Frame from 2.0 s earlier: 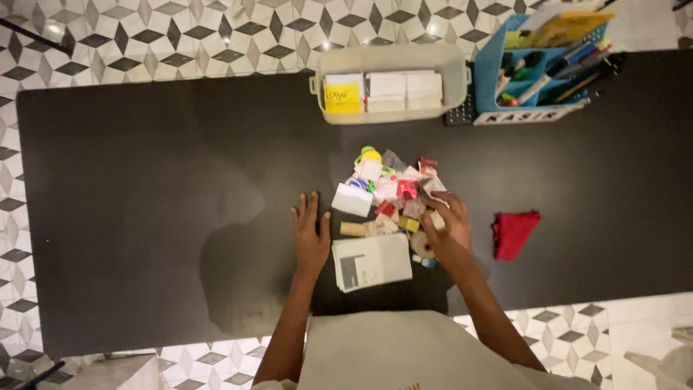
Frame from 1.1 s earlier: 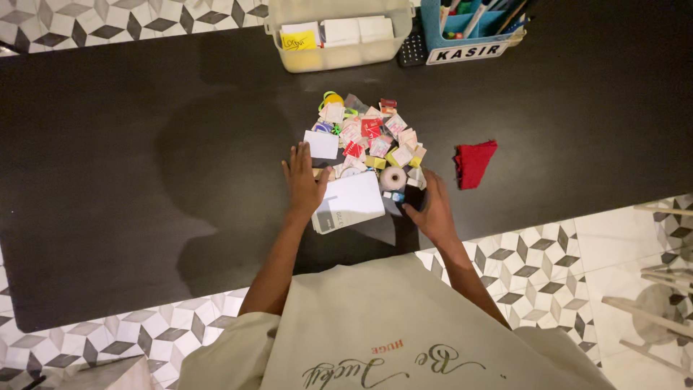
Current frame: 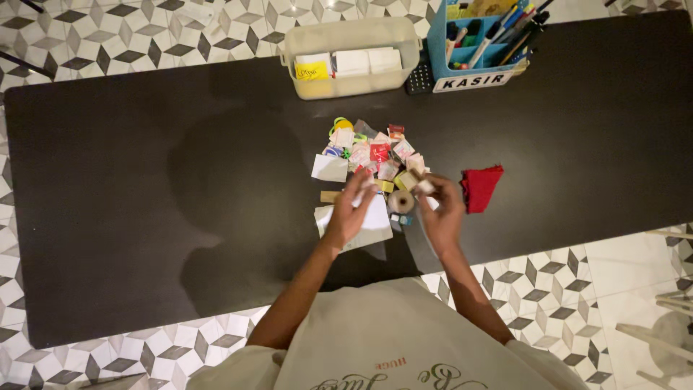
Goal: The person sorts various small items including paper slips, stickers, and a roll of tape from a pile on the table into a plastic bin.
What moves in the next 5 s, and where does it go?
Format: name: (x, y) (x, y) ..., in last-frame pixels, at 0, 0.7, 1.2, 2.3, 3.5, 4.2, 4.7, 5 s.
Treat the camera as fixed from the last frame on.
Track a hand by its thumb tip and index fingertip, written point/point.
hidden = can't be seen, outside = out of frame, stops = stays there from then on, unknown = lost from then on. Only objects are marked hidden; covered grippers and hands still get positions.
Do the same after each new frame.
green and yellow matchbox: (423, 185) (375, 174) (375, 112) (390, 55) stops
left hand: (376, 188)/(370, 167) (372, 166)/(371, 148) (362, 116)/(350, 95) (351, 111)/(336, 75) (332, 215)/(318, 193) (339, 230)/(325, 210) (342, 226)/(323, 203) (341, 224)/(323, 202)
right hand: (419, 194)/(427, 179) (371, 191)/(377, 151) (373, 124)/(384, 94) (383, 65)/(378, 52) (401, 218)/(412, 191) (409, 240)/(421, 225) (432, 213)/(446, 200) (433, 214)/(441, 209)

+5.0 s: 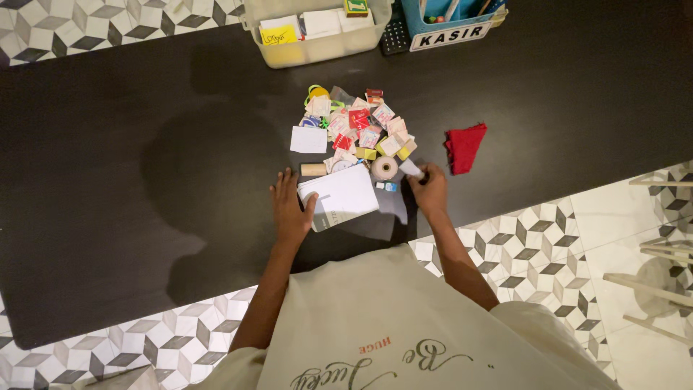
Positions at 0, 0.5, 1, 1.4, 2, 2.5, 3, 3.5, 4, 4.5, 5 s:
small white paper slip: (410, 169) (398, 142) (346, 39) (318, 21) stops
larger white paper card: (309, 140) (309, 140) (309, 140) (309, 140) (309, 140) (297, 148) (288, 154) (338, 182) (347, 186) (357, 198) (341, 196)
left hand: (316, 195)/(295, 173) (324, 165)/(308, 142) (322, 131)/(309, 107) (297, 148)/(281, 130) (299, 150)/(280, 130) (298, 158)/(285, 132) (290, 159)/(286, 155) (331, 190)/(325, 177) (333, 189)/(330, 185) (345, 198)/(342, 200) (326, 201)/(320, 186)
right hand: (410, 177)/(417, 171) (408, 148)/(409, 140) (363, 42)/(364, 31) (334, 14)/(326, 15) (334, 11)/(323, 1) (324, 162)/(318, 149) (336, 177)/(336, 162) (352, 183)/(358, 184) (368, 184)/(366, 178) (372, 187)/(373, 186) (362, 190)/(362, 184)

